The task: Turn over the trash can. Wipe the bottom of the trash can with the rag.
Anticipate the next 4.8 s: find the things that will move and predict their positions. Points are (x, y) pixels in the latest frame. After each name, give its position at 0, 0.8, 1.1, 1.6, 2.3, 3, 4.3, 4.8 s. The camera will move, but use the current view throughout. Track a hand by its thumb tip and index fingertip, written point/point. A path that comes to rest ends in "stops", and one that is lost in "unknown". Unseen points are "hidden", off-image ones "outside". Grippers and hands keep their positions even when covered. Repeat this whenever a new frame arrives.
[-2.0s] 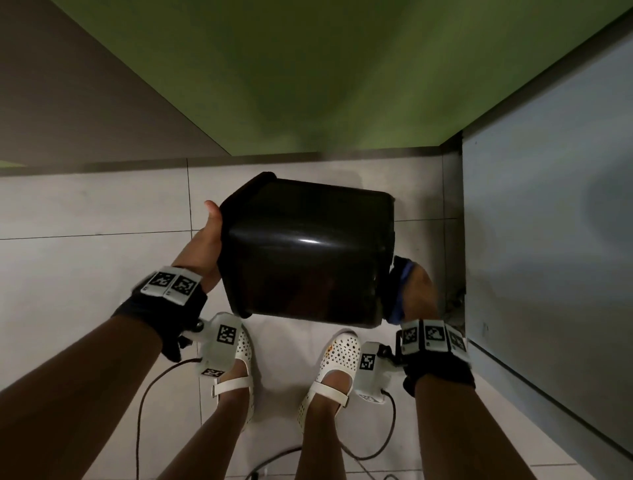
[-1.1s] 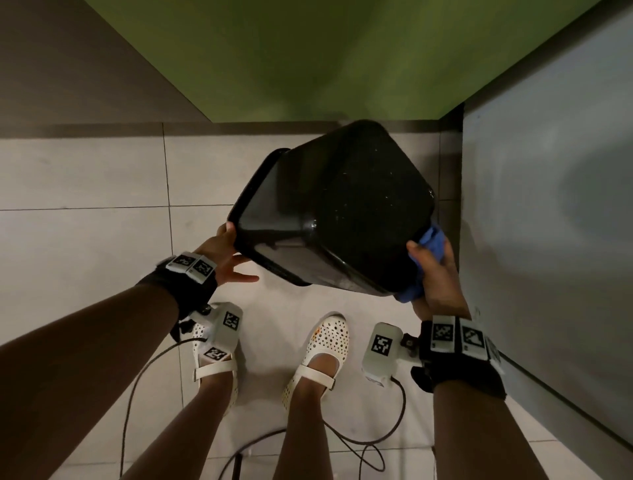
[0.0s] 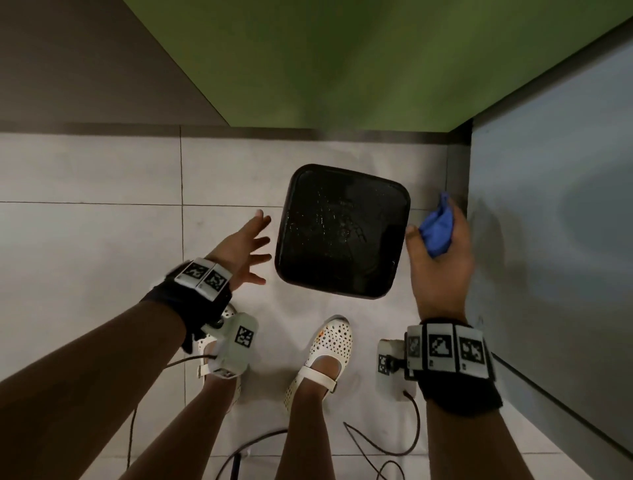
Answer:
blue rag: (438, 229) (330, 178) (328, 169) (361, 174) (352, 173) (326, 172) (327, 174) (385, 189)
left hand: (263, 208)/(269, 216) (296, 184)/(296, 155) (294, 183)/(304, 174) (294, 185)/(294, 158) (296, 183)/(293, 158) (296, 214)/(288, 201) (294, 200)/(286, 177) (297, 210)/(286, 185)
right hand: (409, 226)/(439, 201) (312, 205)/(318, 147) (306, 189)/(298, 142) (354, 187)/(356, 154) (334, 184)/(346, 142) (328, 180)/(314, 151) (315, 188)/(319, 146) (383, 199)/(400, 177)

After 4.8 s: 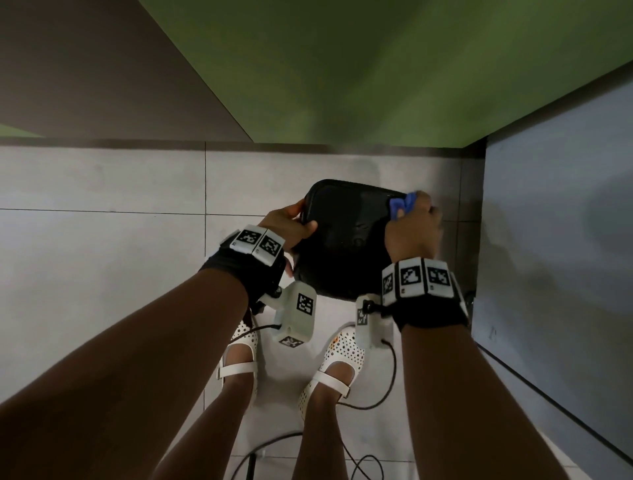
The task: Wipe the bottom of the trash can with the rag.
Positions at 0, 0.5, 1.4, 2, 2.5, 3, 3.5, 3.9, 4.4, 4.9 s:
black plastic trash can: (354, 240) (352, 239) (354, 231) (361, 230) (360, 232) (356, 238) (355, 231) (346, 227) stops
blue rag: (402, 205) (354, 171) (343, 248) (353, 242) (367, 200) (363, 176) (377, 177) (341, 173) (389, 172) (339, 175)
left hand: (317, 225)/(307, 200) (319, 195)/(313, 183) (317, 196)/(314, 185) (321, 203)/(318, 190) (319, 206)/(318, 192) (320, 206)/(318, 191) (315, 210)/(309, 195) (300, 191)/(297, 188) (300, 190)/(295, 176) (301, 191)/(298, 176)
right hand: (400, 215)/(416, 193) (353, 187)/(347, 154) (321, 280)/(333, 234) (329, 266)/(350, 221) (343, 205)/(370, 174) (351, 187)/(339, 157) (376, 182)/(381, 172) (329, 184)/(315, 161) (388, 175)/(400, 165) (323, 177)/(324, 155)

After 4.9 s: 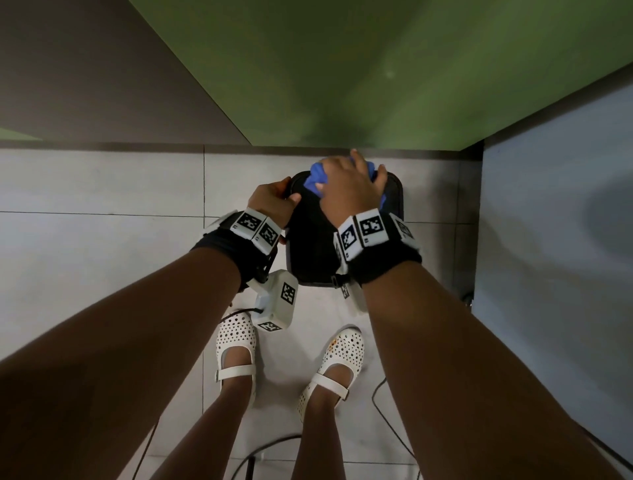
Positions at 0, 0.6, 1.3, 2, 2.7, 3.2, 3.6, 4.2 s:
blue rag: (336, 178) (368, 171) (367, 185) (383, 188) (363, 178) (391, 241) (393, 219) (330, 163)
left hand: (298, 194)/(295, 179) (304, 223)/(306, 209) (312, 199)/(308, 190) (306, 228)/(293, 193) (297, 191)/(297, 182) (295, 190)/(297, 183) (297, 200)/(297, 189) (298, 203)/(297, 193)
right hand: (320, 180)/(321, 158) (373, 179)/(368, 154) (366, 197)/(372, 182) (387, 199)/(382, 177) (352, 186)/(371, 165) (389, 236)/(401, 239) (385, 228)/(385, 217) (330, 167)/(341, 153)

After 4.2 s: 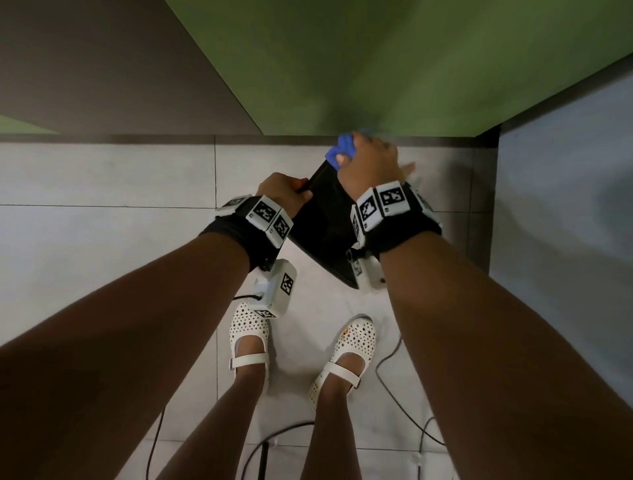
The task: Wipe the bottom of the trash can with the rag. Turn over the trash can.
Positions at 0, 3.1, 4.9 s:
black plastic trash can: (348, 224) (351, 238) (348, 215)
blue rag: (343, 150) (424, 238) (396, 295)
left hand: (311, 191)/(310, 181) (310, 178)/(305, 223) (292, 284)/(285, 251)
right hand: (344, 154)/(354, 141) (423, 227)/(415, 232) (390, 269)/(396, 278)

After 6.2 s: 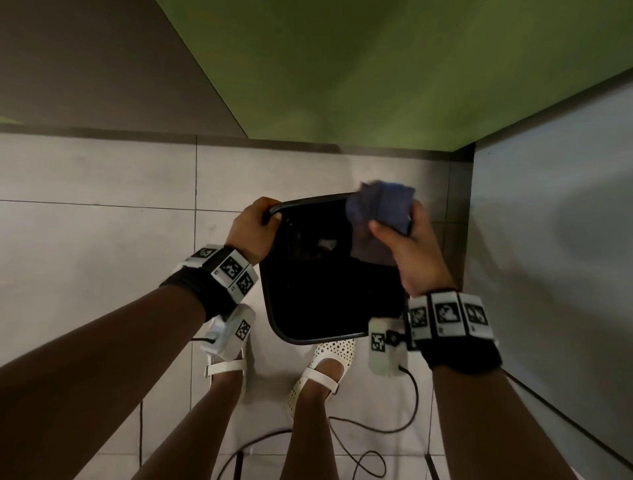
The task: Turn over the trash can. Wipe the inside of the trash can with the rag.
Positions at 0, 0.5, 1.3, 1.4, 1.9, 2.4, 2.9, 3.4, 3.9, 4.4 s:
black plastic trash can: (334, 267) (331, 271) (329, 271) (331, 272) (334, 269) (326, 269) (328, 263) (328, 261) (327, 256) (308, 250)
blue rag: (381, 218) (336, 191) (297, 200) (304, 199) (379, 196) (324, 176) (371, 201) (329, 166) (382, 210) (317, 169)
left hand: (277, 211)/(280, 206) (278, 212)/(286, 205) (280, 215)/(282, 213) (283, 212)/(286, 207) (275, 213)/(275, 210) (295, 203)/(291, 200) (293, 203)/(291, 201) (284, 202)/(291, 191) (274, 208)/(277, 197) (287, 180)/(289, 178)
right hand: (370, 225)/(387, 198) (350, 182)/(347, 147) (311, 209)/(306, 189) (316, 211)/(313, 190) (382, 212)/(392, 197) (317, 193)/(315, 146) (369, 213)/(370, 201) (327, 181)/(329, 164) (385, 229)/(389, 202) (312, 181)/(304, 160)

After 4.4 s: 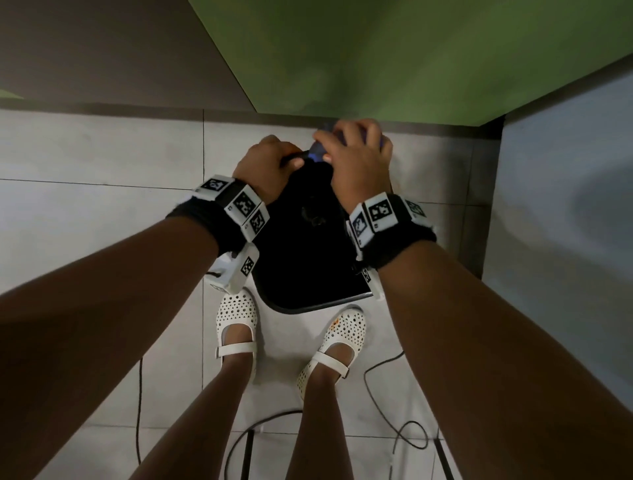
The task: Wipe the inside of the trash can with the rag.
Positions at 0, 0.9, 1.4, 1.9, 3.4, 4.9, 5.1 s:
black plastic trash can: (320, 233) (328, 234) (324, 232) (340, 238) (332, 235) (323, 228) (325, 231)
blue rag: (331, 145) (359, 143) (388, 197) (325, 140) (367, 150) (349, 151) (365, 153)
left hand: (299, 158)/(301, 156) (301, 160)/(308, 159) (285, 169)/(289, 170) (301, 153)/(299, 161) (305, 167)/(300, 170) (313, 150)/(310, 146) (309, 150)/(307, 149)
right hand: (326, 158)/(317, 135) (358, 159)/(357, 131) (388, 212)/(400, 189) (314, 150)/(306, 124) (368, 166)/(377, 137) (347, 160)/(335, 130) (358, 168)/(358, 141)

